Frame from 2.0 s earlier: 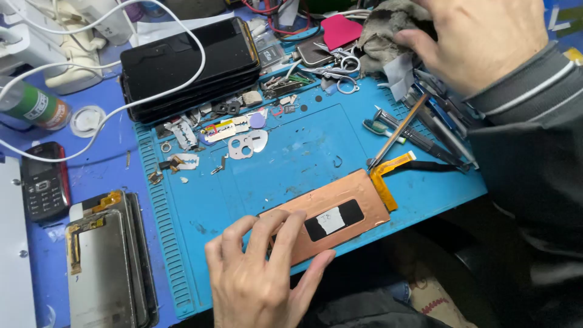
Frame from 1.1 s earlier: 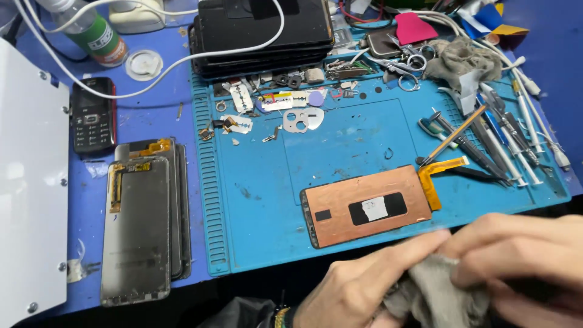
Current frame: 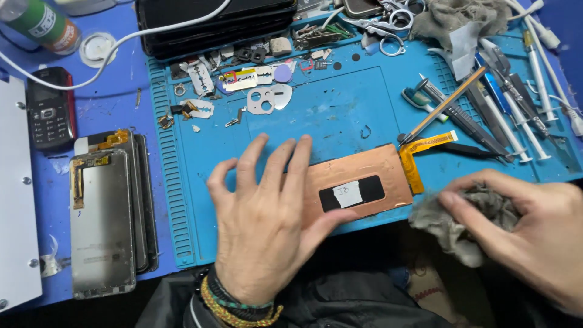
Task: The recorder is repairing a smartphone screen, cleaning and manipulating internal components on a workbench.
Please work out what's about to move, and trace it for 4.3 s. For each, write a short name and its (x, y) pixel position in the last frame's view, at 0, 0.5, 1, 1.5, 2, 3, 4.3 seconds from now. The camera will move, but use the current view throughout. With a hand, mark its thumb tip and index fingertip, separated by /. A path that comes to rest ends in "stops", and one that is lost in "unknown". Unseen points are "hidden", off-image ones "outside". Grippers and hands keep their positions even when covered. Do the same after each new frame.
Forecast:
copper-backed phone screen with orange flex cable: (344, 189) (331, 197) (358, 217) (365, 222) outside outside outside
crumpled gray rag: (460, 220) (446, 203) (487, 253) (485, 260) (379, 156) (282, 171) (344, 90)
left hand: (353, 212)/(303, 141) (285, 174)/(277, 165) (328, 168)/(330, 175) (365, 252)/(361, 169) outside/(266, 315) outside/(277, 306) outside/(291, 290)
right hand: (442, 200)/(443, 184) (414, 183)/(427, 187) (456, 215)/(473, 242) (462, 223)/(493, 264) (379, 164)/(364, 125) (363, 193)/(359, 191) (348, 102)/(327, 74)

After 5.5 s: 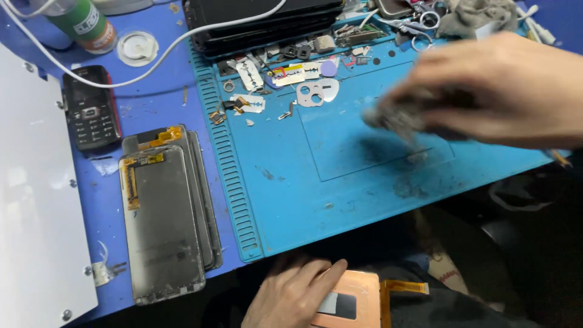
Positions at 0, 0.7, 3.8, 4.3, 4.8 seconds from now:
copper-backed phone screen with orange flex cable: (336, 300) (314, 302) (365, 180) (364, 171) (370, 175)
crumpled gray rag: (405, 114) (469, 214) hidden hidden (516, 68)
left hand: (346, 308)/(342, 258) (342, 317)/(319, 261) (314, 245)/(317, 275) (318, 214)/(318, 213) (352, 209)/(305, 159)
right hand: (416, 121)/(383, 100) (473, 208)/(460, 214) (419, 218)/(401, 180) (379, 222)/(360, 175) (532, 150)/(520, 121)

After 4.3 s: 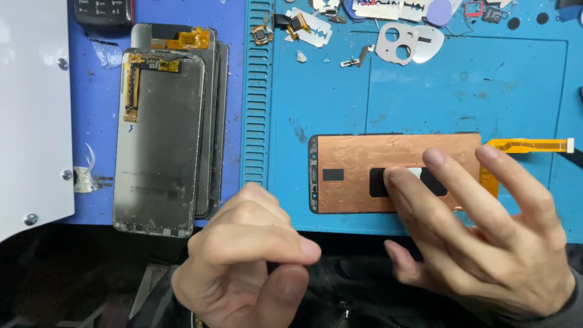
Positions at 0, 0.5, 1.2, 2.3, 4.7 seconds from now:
copper-backed phone screen with orange flex cable: (395, 173) (401, 182) (407, 172) (381, 165) (484, 208)
left hand: (296, 269)/(301, 248) (357, 222)/(322, 138) (376, 212)/(371, 100) (352, 210)/(368, 165) (437, 188)/(494, 184)
right hand: (384, 250)/(387, 180) outside outside outside outside/(566, 145)

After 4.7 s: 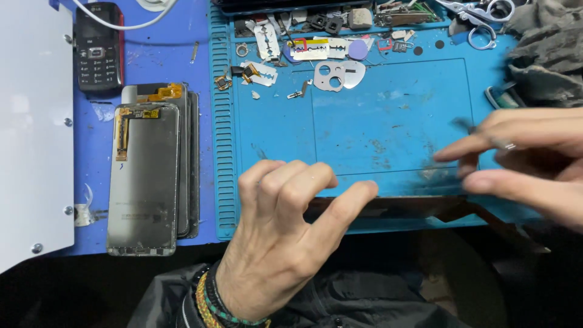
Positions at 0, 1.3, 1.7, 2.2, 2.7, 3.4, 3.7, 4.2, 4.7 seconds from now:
copper-backed phone screen with orange flex cable: (387, 206) (375, 220) (372, 217) (371, 218) (371, 217) (371, 216) (371, 217) (368, 222) (375, 223)
metal spatula pry tool: (510, 146) hidden (490, 185) (468, 201) (489, 217) (482, 209) (478, 210) (515, 185) (492, 193)
left hand: (341, 194)/(369, 184) (401, 236)/(405, 219) (397, 225)/(396, 208) (390, 216)/(391, 204) (389, 214)/(389, 202) (392, 214)/(387, 206) (393, 213)/(389, 205) (398, 215)/(392, 203) (397, 226)/(395, 217)

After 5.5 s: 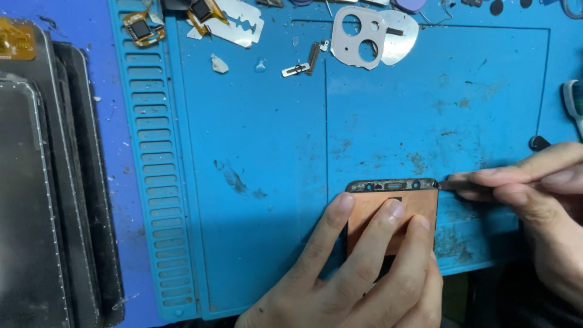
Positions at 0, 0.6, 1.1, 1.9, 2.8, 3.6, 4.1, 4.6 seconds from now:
copper-backed phone screen with orange flex cable: (392, 261) (387, 259) (383, 255) (388, 256) (385, 263) (334, 295) (295, 320) (301, 275)
metal spatula pry tool: (528, 188) (531, 181) (517, 175) (523, 181) (541, 168) (520, 153) stops
black curved tweezers: (541, 144) (541, 144) (541, 144) (541, 144) (541, 144) outside outside outside
left hand: (428, 264)/(427, 256) (424, 265)/(428, 256) (425, 271)/(427, 251) (421, 255)/(426, 250) (423, 278)/(431, 250) unknown
right hand: (502, 177)/(481, 176) (495, 171)/(530, 164) (487, 167)/(501, 178) (494, 170)/(475, 168) (513, 152)/(535, 154) outside unknown

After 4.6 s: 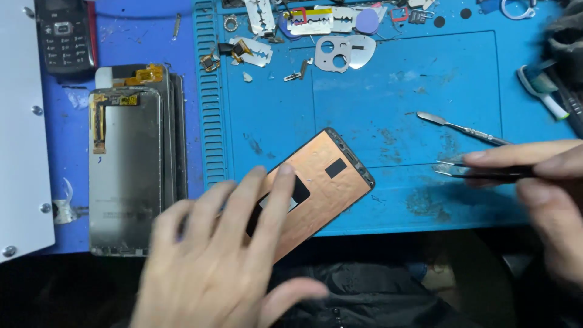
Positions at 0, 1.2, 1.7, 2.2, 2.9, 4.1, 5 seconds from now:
copper-backed phone screen with orange flex cable: (299, 199) (331, 161) (330, 160) (339, 150) (347, 156) (347, 156) (337, 159)
black curved tweezers: (506, 172) (483, 220) (489, 219) (498, 218) (524, 222) (488, 232) (490, 215)
left hand: (336, 291)/(282, 171) (363, 146)/(374, 140) (363, 144)/(376, 136) (358, 162)/(367, 148) (369, 162)/(375, 139) (380, 172)/(382, 132) (385, 175)/(382, 124)
right hand: (535, 181)/(535, 168) (516, 230)/(496, 210) (521, 221)/(500, 211) (521, 239)/(527, 218) (536, 251)/(512, 216) (515, 265)/(491, 223) (503, 234)/(515, 210)

